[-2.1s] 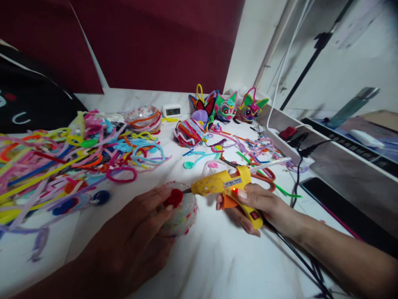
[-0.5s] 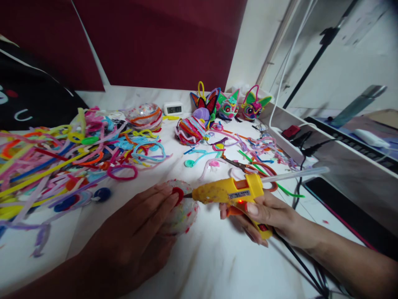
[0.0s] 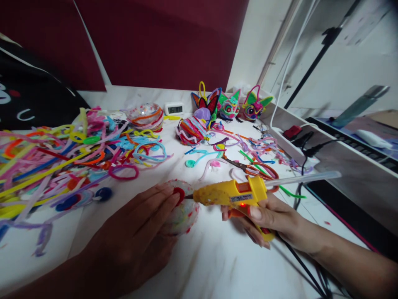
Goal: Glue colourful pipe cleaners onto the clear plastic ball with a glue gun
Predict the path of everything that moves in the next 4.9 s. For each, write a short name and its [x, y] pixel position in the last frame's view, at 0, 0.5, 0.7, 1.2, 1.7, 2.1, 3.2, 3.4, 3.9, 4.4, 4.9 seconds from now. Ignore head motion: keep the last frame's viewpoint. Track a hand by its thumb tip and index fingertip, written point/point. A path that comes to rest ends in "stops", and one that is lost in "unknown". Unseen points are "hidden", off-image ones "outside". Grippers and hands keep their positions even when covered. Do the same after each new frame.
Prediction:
yellow hot glue gun: [240, 196] [239, 208] [236, 235] [230, 243] [225, 252] [224, 248] [236, 211] [233, 211] [232, 214] [231, 214] [233, 210]
left hand: [163, 231]/[180, 199] [162, 229]/[182, 202] [161, 230]/[180, 199] [164, 230]/[181, 199] [165, 229]/[181, 196] [170, 228]/[186, 191] [180, 231]/[187, 194] [183, 235]/[185, 193] [182, 244]/[187, 194] [169, 223]/[174, 185] [175, 229]/[187, 194]
right hand: [244, 208]/[232, 232] [242, 233]/[232, 235] [240, 267]/[220, 239] [233, 273]/[221, 249] [234, 270]/[216, 245] [232, 262]/[217, 241] [238, 231]/[230, 220] [237, 230]/[229, 220] [236, 233]/[228, 224] [236, 234]/[229, 223] [239, 238]/[228, 220]

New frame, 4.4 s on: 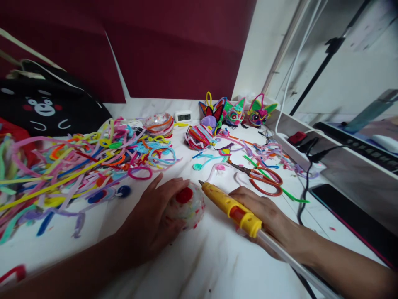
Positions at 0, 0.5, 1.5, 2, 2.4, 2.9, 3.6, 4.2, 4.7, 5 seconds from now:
yellow hot glue gun: [233, 211] [236, 208] [235, 202] [235, 208] [233, 215] [230, 218] [232, 212] [233, 201] [238, 197] [238, 196]
red pipe cleaner coil: [183, 195] [183, 195] [182, 195] [175, 196] [183, 198] [187, 196] [184, 196] stops
left hand: [179, 218]/[184, 184] [183, 224]/[195, 192] [192, 218]/[181, 172] [182, 219]/[176, 176] [168, 213]/[181, 196] [173, 221]/[190, 200] [171, 223]/[191, 204] [174, 222]/[196, 202] [176, 227]/[195, 204] [176, 227]/[194, 204]
right hand: [237, 229]/[232, 220] [240, 232]/[231, 217] [239, 219]/[235, 214] [239, 225]/[238, 222] [239, 231]/[231, 223] [239, 232]/[228, 224] [236, 240]/[235, 230] [239, 218]/[228, 223] [242, 207]/[225, 221] [241, 207]/[225, 221]

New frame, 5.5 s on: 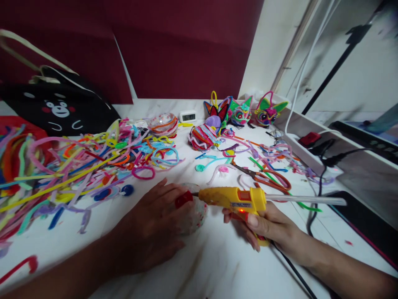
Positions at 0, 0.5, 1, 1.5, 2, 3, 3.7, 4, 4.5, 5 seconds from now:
yellow hot glue gun: [240, 202] [238, 199] [237, 198] [236, 196] [237, 196] [241, 204] [241, 208] [249, 196] [226, 211] [214, 180]
left hand: [175, 233]/[194, 206] [175, 233]/[193, 206] [177, 234]/[194, 206] [176, 233]/[192, 205] [174, 235]/[192, 206] [173, 241]/[192, 209] [174, 236]/[194, 206] [179, 233]/[190, 216] [183, 242]/[192, 213] [181, 247]/[192, 212]
right hand: [243, 213]/[226, 225] [240, 212]/[224, 224] [241, 211]/[225, 225] [240, 207]/[228, 226] [241, 206]/[222, 218] [247, 216]/[227, 230] [249, 223]/[226, 225] [249, 209]/[239, 217] [240, 218]/[231, 199] [212, 219]/[188, 198]

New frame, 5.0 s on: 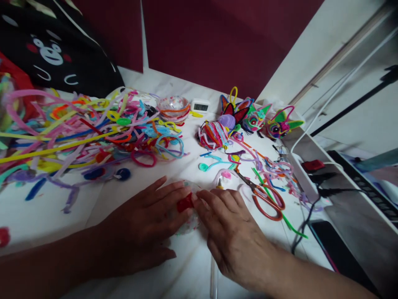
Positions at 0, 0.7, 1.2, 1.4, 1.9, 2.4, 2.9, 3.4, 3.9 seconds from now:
yellow hot glue gun: [220, 188] [220, 188] [220, 188] [221, 195] [224, 219] [234, 222] [249, 256] [249, 256] [233, 233]
clear plastic ball: [184, 208] [184, 206] [185, 207] [185, 206] [188, 208] [193, 198] [188, 190] [178, 201] [180, 202]
red pipe cleaner coil: [185, 203] [186, 202] [186, 202] [188, 202] [188, 201] [191, 189] [191, 183] [179, 193] [177, 194]
left hand: [174, 246]/[192, 215] [166, 224]/[188, 211] [168, 221]/[185, 214] [169, 223]/[185, 214] [185, 231]/[187, 216] [180, 209]/[185, 196] [178, 201]/[188, 184] [182, 204]/[186, 181] [179, 198]/[177, 178]
right hand: [211, 227]/[191, 200] [206, 223]/[192, 202] [209, 228]/[191, 202] [215, 225]/[199, 203] [228, 220]/[226, 230] [232, 224]/[228, 232] [198, 205]/[193, 163] [171, 219]/[189, 174] [228, 230]/[231, 206]

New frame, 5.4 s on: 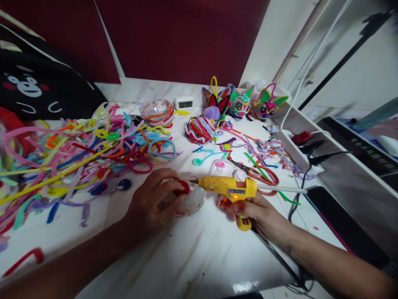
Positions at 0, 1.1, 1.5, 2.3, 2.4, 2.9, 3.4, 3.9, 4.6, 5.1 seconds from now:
left hand: [181, 192]/[184, 191] [180, 208]/[194, 187] [175, 205]/[190, 184] [175, 204]/[190, 185] [174, 204]/[190, 186] [179, 203]/[190, 189] [176, 202]/[189, 187] [172, 202]/[185, 188] [176, 203]/[191, 190] [179, 205]/[193, 190]
right hand: [232, 211]/[224, 208] [233, 216]/[220, 214] [231, 211]/[219, 209] [231, 210]/[235, 218] [231, 211]/[227, 216] [231, 214]/[222, 213] [230, 216]/[220, 215] [232, 217]/[226, 218] [227, 209]/[232, 218] [224, 208]/[224, 213]

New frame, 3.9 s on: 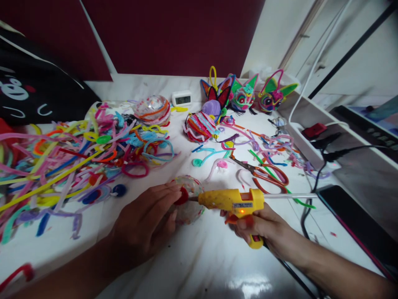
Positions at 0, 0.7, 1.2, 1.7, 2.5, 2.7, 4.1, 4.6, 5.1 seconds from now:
yellow hot glue gun: [238, 203] [233, 196] [231, 195] [232, 195] [232, 194] [234, 195] [229, 210] hidden hidden
left hand: [169, 210]/[183, 195] [173, 211]/[189, 197] [176, 213]/[191, 197] [177, 212]/[192, 198] [178, 213]/[191, 199] [177, 214]/[191, 199] [182, 219]/[191, 201] [180, 221]/[190, 204] [175, 201]/[177, 190]
right hand: [237, 227]/[230, 228] [230, 218]/[236, 227] [228, 217]/[227, 222] [230, 218]/[237, 227] [232, 217]/[238, 228] [233, 217]/[235, 226] [214, 211]/[189, 198] [207, 204]/[186, 197] [205, 203]/[187, 196]

